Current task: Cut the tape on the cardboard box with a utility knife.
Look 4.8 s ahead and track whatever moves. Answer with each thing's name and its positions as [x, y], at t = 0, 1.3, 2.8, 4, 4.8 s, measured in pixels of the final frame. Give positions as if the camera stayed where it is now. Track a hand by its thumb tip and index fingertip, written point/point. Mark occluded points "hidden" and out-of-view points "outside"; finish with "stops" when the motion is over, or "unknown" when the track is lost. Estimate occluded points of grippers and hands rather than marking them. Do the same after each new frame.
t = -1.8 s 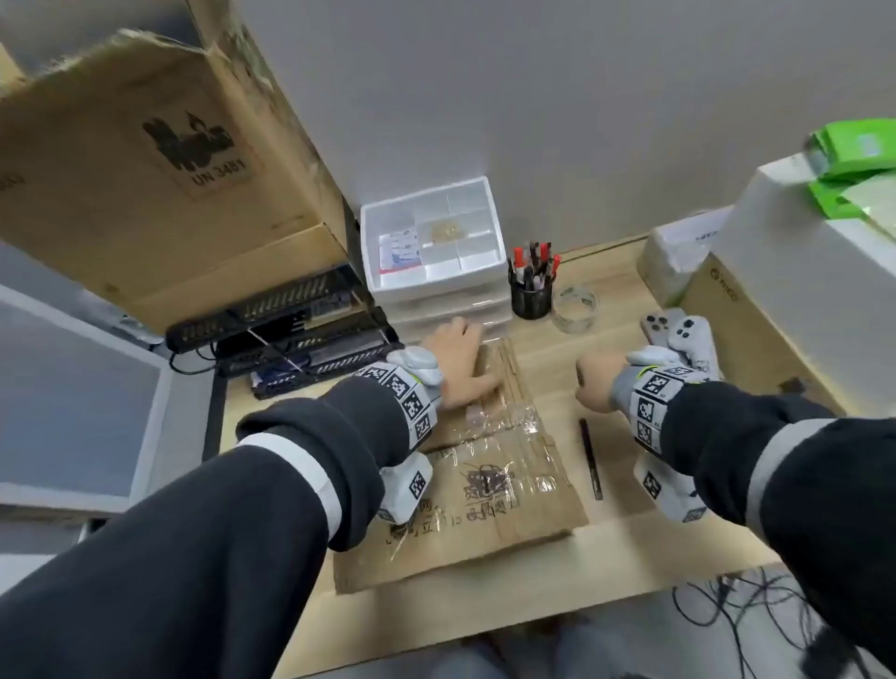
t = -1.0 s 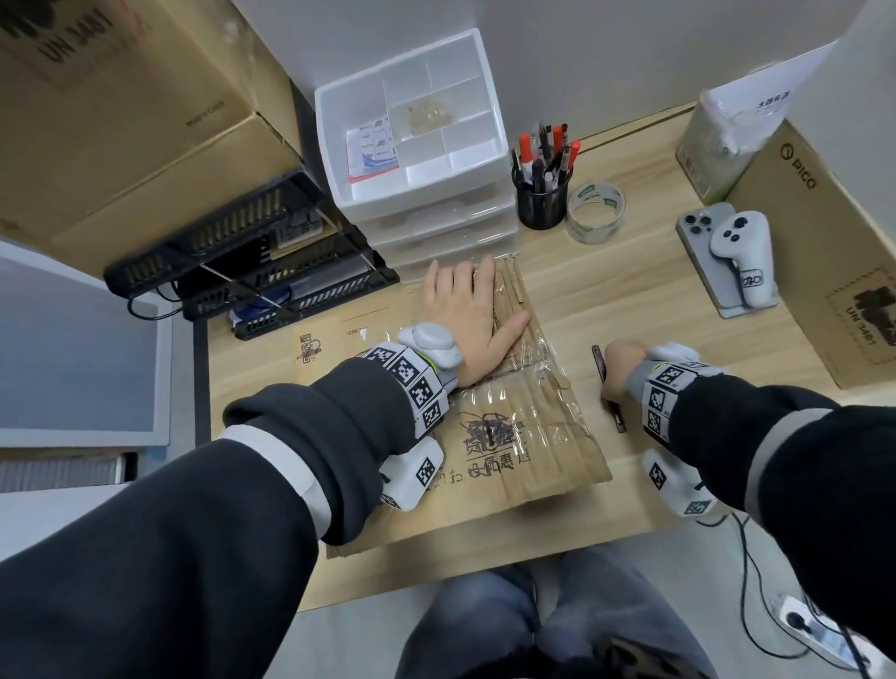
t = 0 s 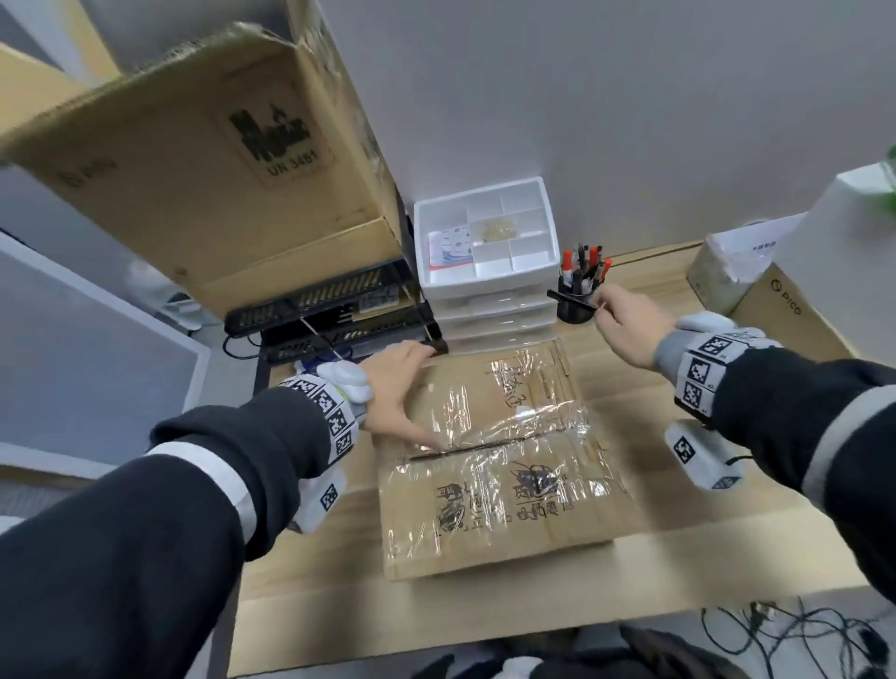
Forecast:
slim black utility knife: [582, 304] [445, 444] [420, 442] [459, 439] [460, 431]
left hand: [440, 439]/[432, 349] [393, 508]/[397, 385] [392, 506]/[397, 389] [430, 489]/[393, 412] [450, 488]/[406, 419]
right hand: [599, 310]/[593, 313] [454, 438]/[472, 453] [426, 441]/[433, 440] [464, 440]/[474, 438] [458, 434]/[460, 435]

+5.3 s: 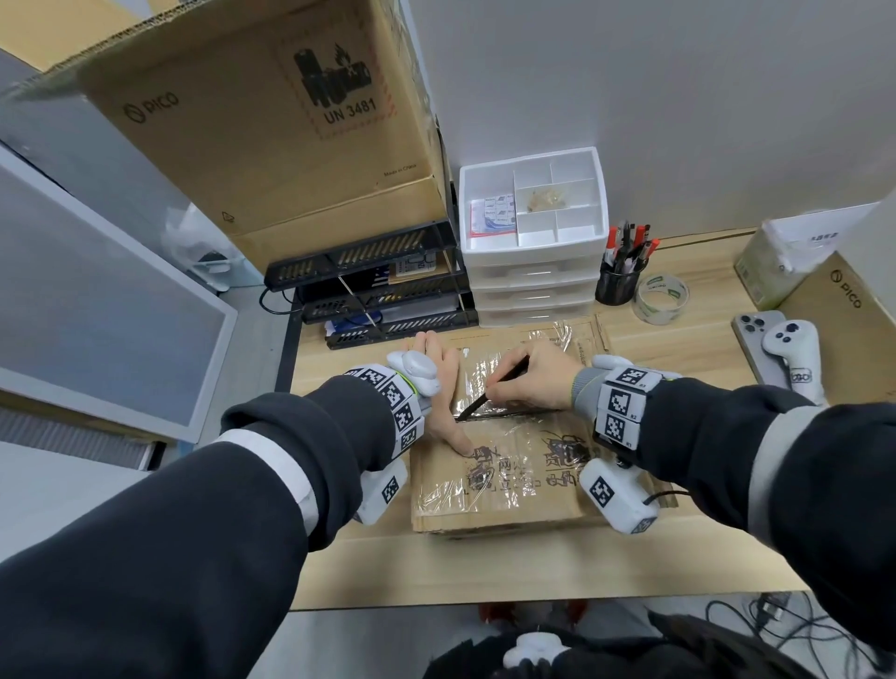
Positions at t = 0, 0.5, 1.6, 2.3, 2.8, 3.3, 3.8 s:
slim black utility knife: [494, 389] [492, 390] [545, 379] [574, 376] [593, 376] [619, 375] [642, 369]
left hand: [479, 451]/[439, 379] [478, 450]/[439, 379] [480, 454]/[446, 374] [529, 460]/[498, 378] [558, 449]/[529, 367] stops
right hand: [486, 395]/[486, 389] [474, 401]/[482, 409] [527, 395]/[532, 396] [554, 388]/[559, 391] [569, 385]/[580, 390] [597, 384]/[603, 390] [622, 381]/[631, 387]

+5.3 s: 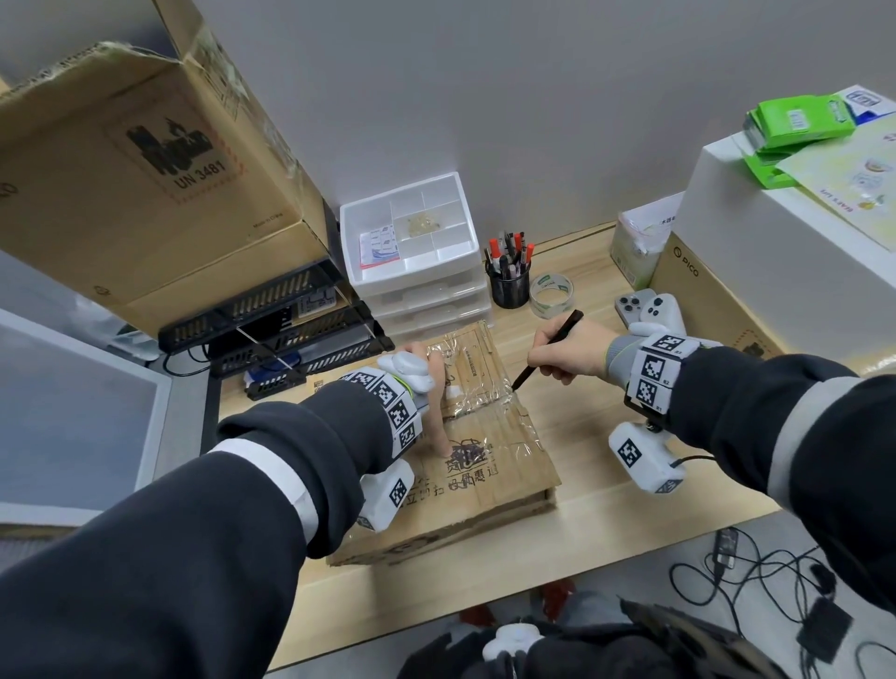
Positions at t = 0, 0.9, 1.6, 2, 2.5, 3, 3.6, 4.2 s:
slim black utility knife: [547, 350] [562, 346] [549, 354] [523, 359] [517, 366] [523, 374] [529, 381] [530, 370]
left hand: [453, 456]/[429, 384] [449, 435]/[436, 360] [444, 426]/[426, 363] [437, 425]/[412, 372] [437, 427]/[412, 371] [437, 426]/[410, 370] [434, 425]/[408, 370] [458, 419]/[451, 400]
right hand: [531, 362]/[539, 365] [543, 325]/[545, 353] [558, 349]/[545, 356] [539, 354]/[516, 360] [532, 364]/[508, 372] [538, 371]/[530, 396] [545, 379]/[535, 398] [542, 365]/[530, 374]

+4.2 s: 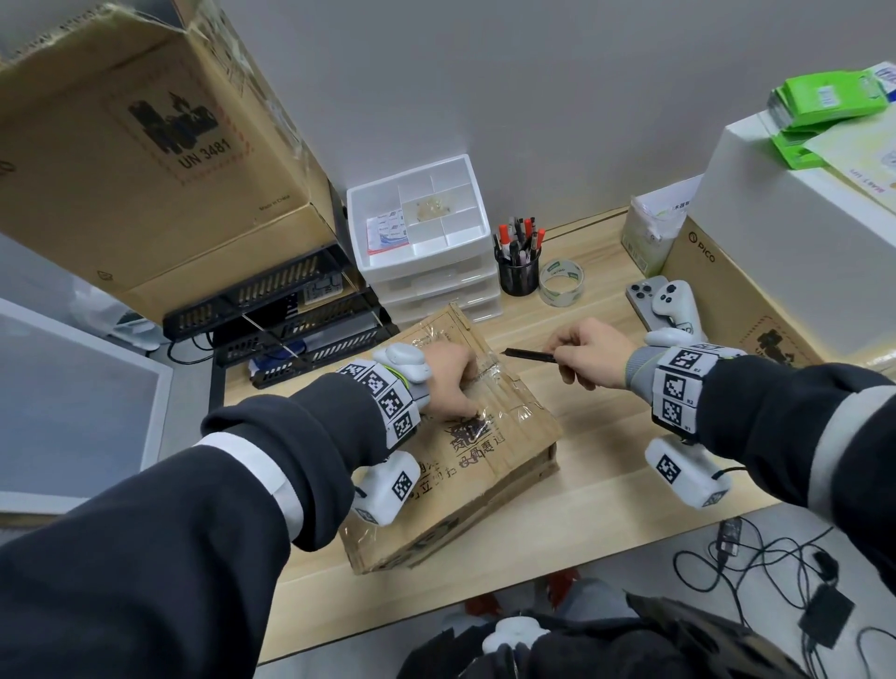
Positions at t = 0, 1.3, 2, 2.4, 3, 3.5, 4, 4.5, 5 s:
slim black utility knife: [545, 357] [545, 365] [566, 388] [555, 372] [549, 366] [548, 362] [544, 358] [553, 392] [570, 362]
left hand: [472, 407]/[464, 387] [485, 387]/[456, 381] [482, 388]/[455, 384] [483, 391]/[456, 386] [470, 402]/[449, 398] [468, 404]/[444, 400] [468, 405]/[442, 400] [466, 402]/[442, 393] [461, 407]/[439, 404]
right hand: [557, 352]/[545, 361] [560, 359]/[541, 367] [572, 380]/[571, 395] [570, 366]/[561, 380] [550, 366]/[570, 378] [547, 358]/[574, 373] [544, 349]/[552, 371] [545, 386]/[557, 403] [574, 358]/[585, 380]

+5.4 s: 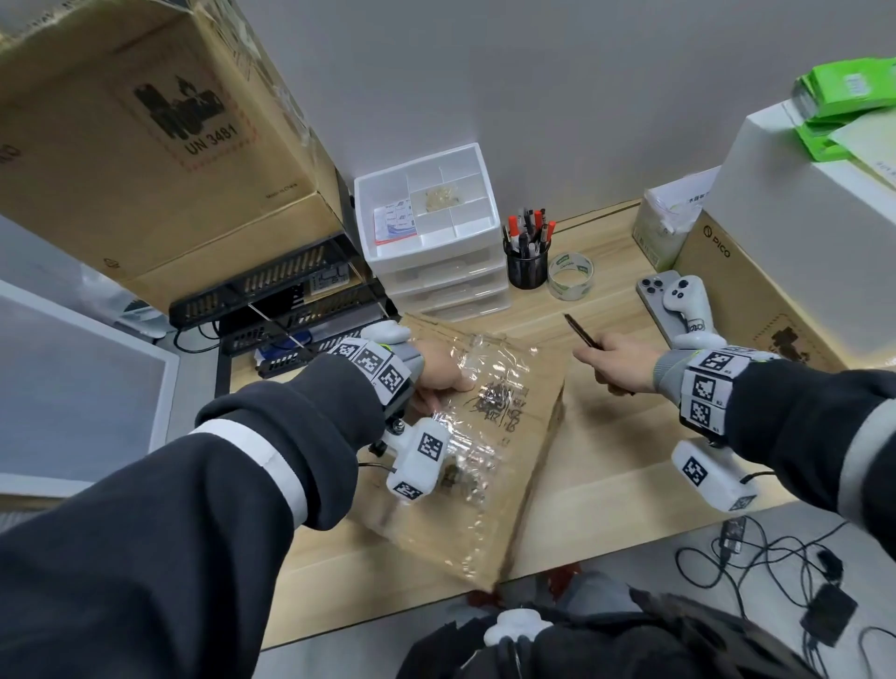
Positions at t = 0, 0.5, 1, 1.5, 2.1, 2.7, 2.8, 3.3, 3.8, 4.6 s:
taped brown cardboard box: [448, 441] [452, 408] [448, 413] [460, 415] [439, 420] [435, 411] stops
slim black utility knife: [591, 343] [577, 339] [549, 334] [565, 281] [517, 298] [510, 307] [517, 299] [522, 337] [532, 349] [555, 381]
left hand: [470, 381]/[450, 395] [424, 342]/[401, 333] [430, 344]/[385, 341] [400, 377]/[364, 356] [413, 414]/[391, 335] [425, 405]/[398, 337] [427, 403]/[396, 341] [429, 402]/[395, 342] [429, 393]/[402, 351] [429, 394]/[394, 349]
right hand: [574, 348]/[591, 365] [541, 357]/[569, 366] [521, 397]/[551, 360] [532, 313]/[567, 326] [493, 324]/[508, 305] [493, 302]/[497, 307] [506, 297]/[513, 312] [528, 338]/[527, 355] [536, 351]/[538, 368] [560, 382]/[564, 400]

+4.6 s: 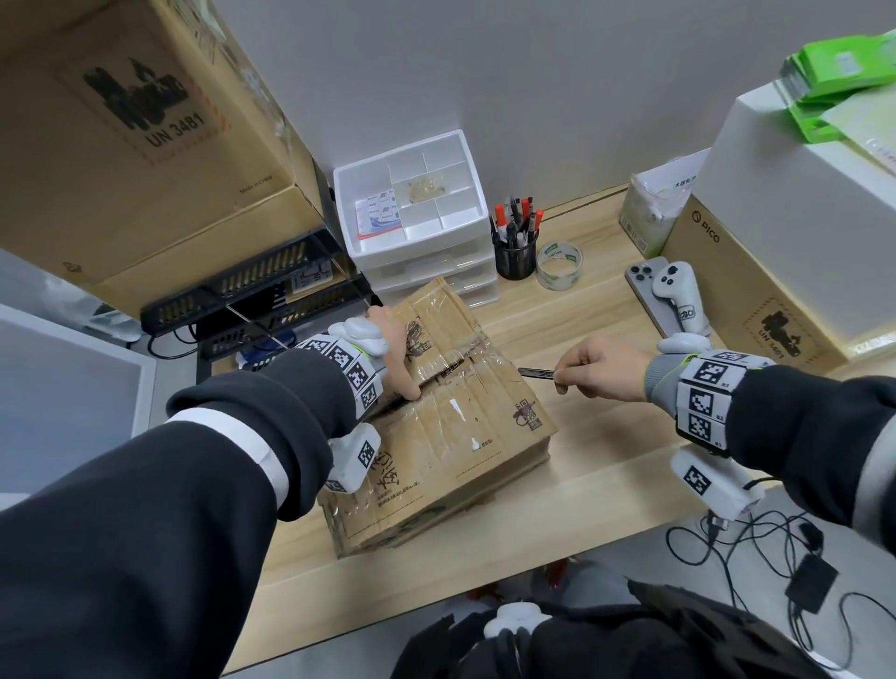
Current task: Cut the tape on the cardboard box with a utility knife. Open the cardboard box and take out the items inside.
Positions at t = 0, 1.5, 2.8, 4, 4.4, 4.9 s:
taped brown cardboard box: [428, 410] [424, 401] [450, 426] [447, 442] [449, 437] [441, 439]
slim black utility knife: [552, 375] [567, 335] hidden [556, 373] stops
left hand: [422, 394]/[383, 348] [434, 396]/[397, 326] [455, 419]/[427, 344] [351, 461]/[333, 407] [342, 444]/[332, 394] [307, 428]/[318, 404]
right hand: [556, 376]/[561, 395] [573, 344]/[577, 349] [459, 344]/[462, 305] [484, 398]/[439, 329] [482, 393]/[439, 328] [478, 380]/[440, 327]

